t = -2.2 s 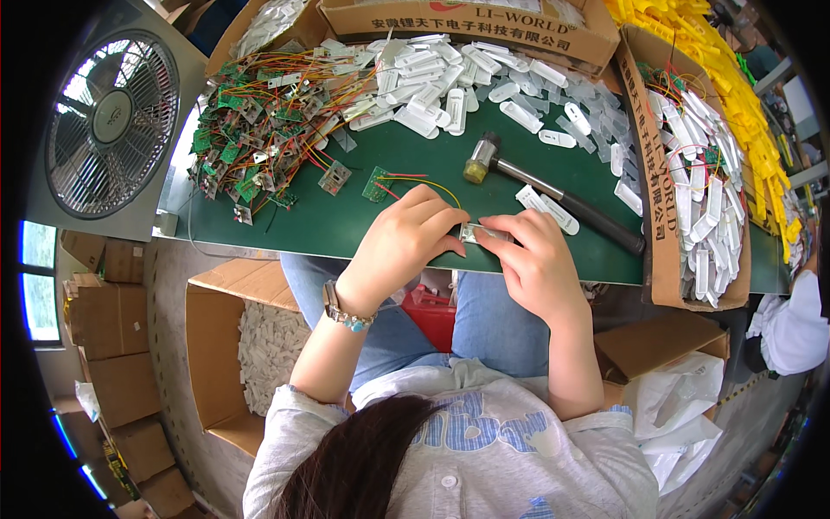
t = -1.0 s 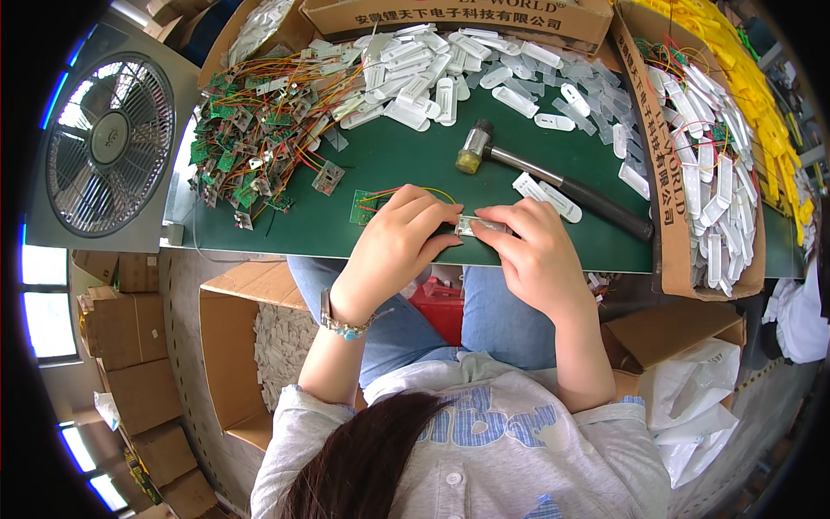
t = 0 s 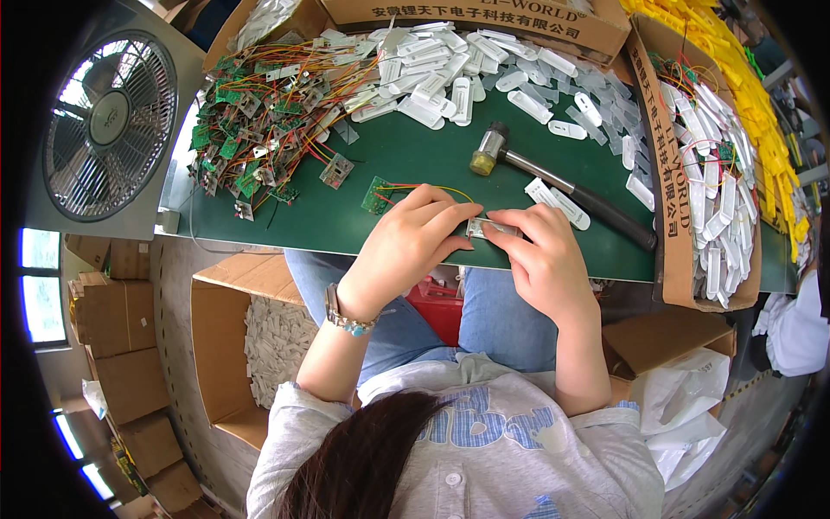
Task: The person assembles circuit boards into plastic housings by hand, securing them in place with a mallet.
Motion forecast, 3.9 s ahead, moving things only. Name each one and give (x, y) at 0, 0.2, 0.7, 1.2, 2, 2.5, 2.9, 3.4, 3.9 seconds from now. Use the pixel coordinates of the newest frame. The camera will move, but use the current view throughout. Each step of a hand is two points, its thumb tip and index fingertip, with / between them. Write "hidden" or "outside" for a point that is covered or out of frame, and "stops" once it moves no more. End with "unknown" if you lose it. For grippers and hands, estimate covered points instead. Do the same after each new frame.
green circuit board with wires: (381, 195) (384, 196) (389, 195) (402, 191) (389, 197) (388, 202) (390, 203) (390, 203) (394, 198)
translucent plastic cover: hidden hidden hidden (620, 115) (542, 240) (532, 254) (497, 230) stops
left hand: (465, 248)/(477, 208) (470, 245)/(480, 208) (474, 241)/(484, 216) (480, 241)/(487, 219) (473, 246)/(482, 216) (474, 250)/(483, 207) (475, 252)/(483, 205) (475, 252)/(479, 216) (479, 249)/(479, 228)
right hand: (511, 249)/(490, 230) (511, 249)/(491, 230) (529, 217)/(518, 206) (619, 118)/(617, 107) (557, 260)/(535, 238) (551, 257)/(539, 242) (513, 256)/(497, 234) (513, 251)/(498, 230) (605, 230)/(607, 191)

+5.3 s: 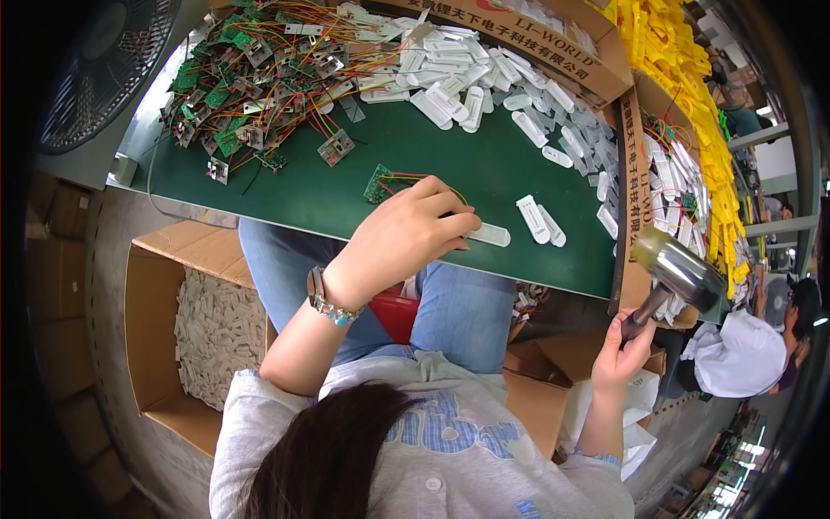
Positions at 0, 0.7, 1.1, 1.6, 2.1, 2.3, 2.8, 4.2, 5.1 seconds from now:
mallet with black handle: (658, 296) (615, 287) (592, 223) (550, 198) stops
green circuit board with wires: (383, 184) (384, 184) (382, 182) (371, 182) (730, 100) (665, 111) hidden hidden hidden
white plastic housing: (488, 234) (487, 232) (489, 236) (474, 229) (759, 117) hidden hidden hidden hidden
translucent plastic cover: (488, 234) (487, 232) (489, 236) (474, 229) (759, 117) hidden hidden hidden hidden
white plastic housing: hidden hidden hidden hidden hidden hidden (448, 67) (468, 213) (463, 205)
left hand: (462, 249)/(472, 227) (464, 250)/(465, 206) (461, 252)/(477, 225) (452, 247)/(467, 194) (461, 233)/(456, 155) (460, 227)/(472, 160) (462, 212)/(466, 156) (438, 201)/(445, 183) (383, 8)/(396, 13)
right hand: (616, 319)/(627, 308) (592, 318)/(600, 303) (587, 287)/(605, 265) (478, 244)/(477, 215) (750, 119)/(751, 109) (706, 139)/(710, 134) (461, 93)/(456, 84) (458, 228)/(456, 211) (464, 224)/(445, 199)

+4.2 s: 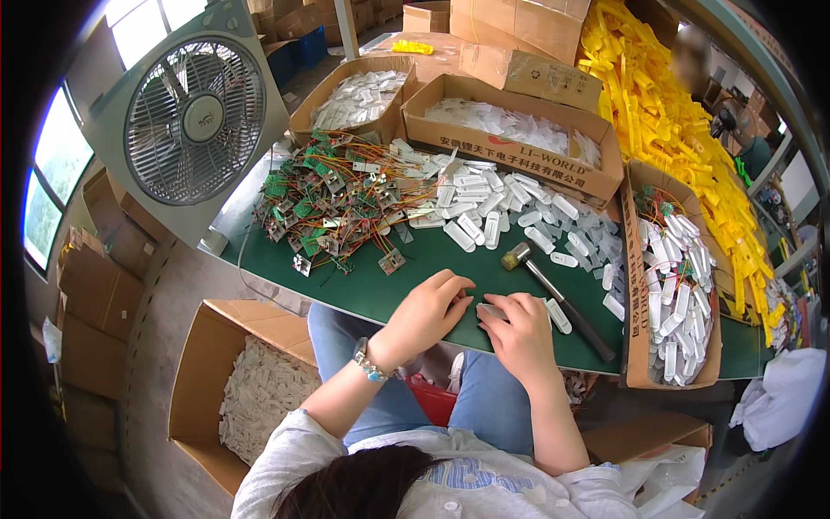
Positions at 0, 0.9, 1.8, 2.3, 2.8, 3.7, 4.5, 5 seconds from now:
green circuit board with wires: hidden (405, 228) (386, 269) (387, 283) (390, 284) (397, 287) (408, 278) (412, 277)
left hand: (467, 303)/(472, 288) (416, 160)/(425, 163) (460, 286)/(457, 279) (460, 304)/(465, 299) (456, 315)/(463, 305) (458, 323)/(464, 310) (464, 317)/(474, 296) (467, 319)/(478, 297)
right hand: (484, 324)/(482, 310) (490, 321)/(473, 302) (493, 319)/(497, 308) (494, 318)/(497, 280) (495, 326)/(482, 309) stops

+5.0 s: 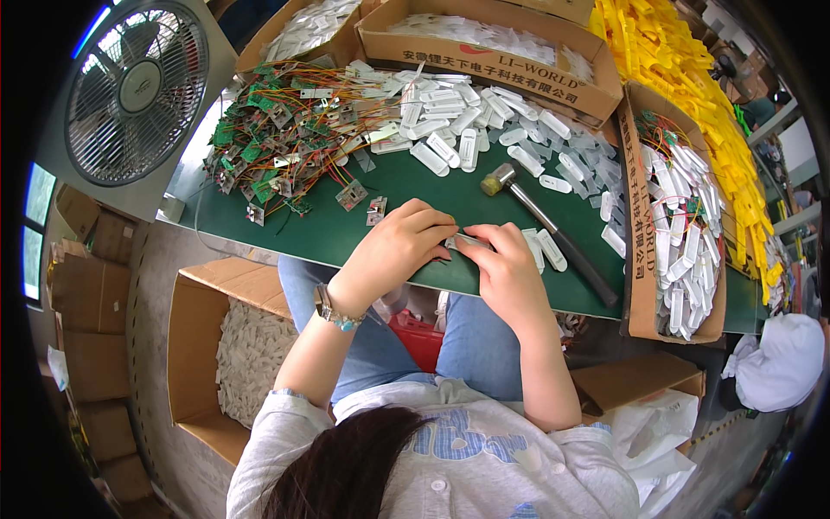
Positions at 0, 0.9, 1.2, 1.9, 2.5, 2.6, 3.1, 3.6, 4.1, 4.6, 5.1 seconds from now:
mallet with black handle: (549, 226) (549, 226) (549, 226) (549, 226) (549, 226) (549, 226) (554, 217) (564, 267) (622, 263) (551, 259) (536, 226)
translucent plastic cover: hidden (584, 190) (549, 201) (471, 244) (477, 246) (474, 246) (477, 245) (478, 246) (476, 243) stops
left hand: (444, 256)/(455, 229) (457, 256)/(461, 238) (455, 258)/(460, 239) (453, 259)/(456, 219) (450, 259)/(456, 241) (451, 259)/(457, 241) (454, 256)/(458, 237) (456, 256)/(460, 238) (458, 257)/(459, 234) (455, 259)/(448, 210) (446, 250)/(452, 229)
right hand: (478, 260)/(461, 241) (585, 196)/(590, 191) (564, 217)/(563, 207) (490, 266)/(474, 247) (482, 266)/(470, 246) (498, 264)/(490, 244) (596, 268)/(604, 237) (587, 337)/(595, 310) (602, 329)/(619, 300) (565, 323)/(573, 289) (549, 265)/(557, 233)

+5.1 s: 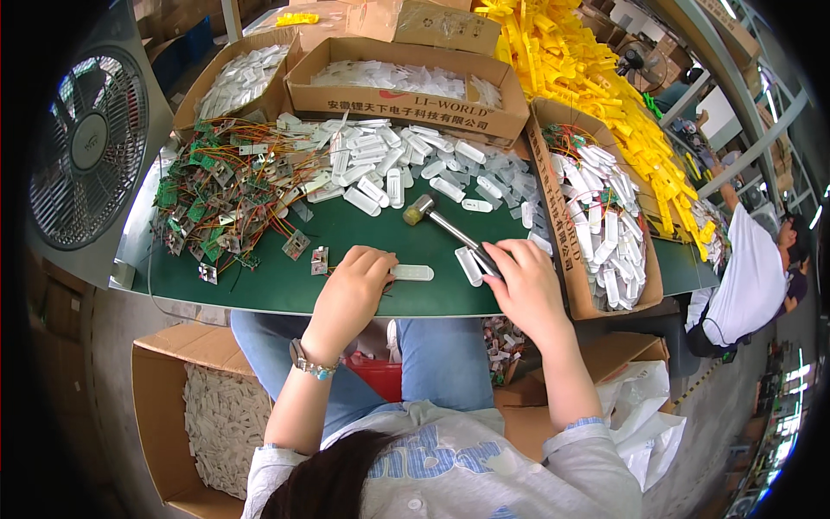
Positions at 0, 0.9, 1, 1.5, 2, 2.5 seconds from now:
green circuit board with wires: (320, 261) (330, 251) (327, 253) (321, 257) (320, 260) (297, 261)
white plastic housing: (412, 272) (409, 271) (409, 271) (406, 270) (402, 277) (406, 291)
translucent plastic cover: (412, 272) (409, 271) (409, 271) (406, 270) (402, 277) (406, 291)
left hand: (391, 281)/(394, 261) (405, 283)/(402, 271) (403, 281)/(402, 268) (381, 282)/(394, 257) (373, 288)/(394, 261) (348, 273)/(359, 236)
right hand: (488, 277)/(490, 246) (415, 268)/(407, 235) (420, 279)/(413, 245) (422, 281)/(412, 252) (420, 296)/(411, 272) (420, 309)/(408, 287)

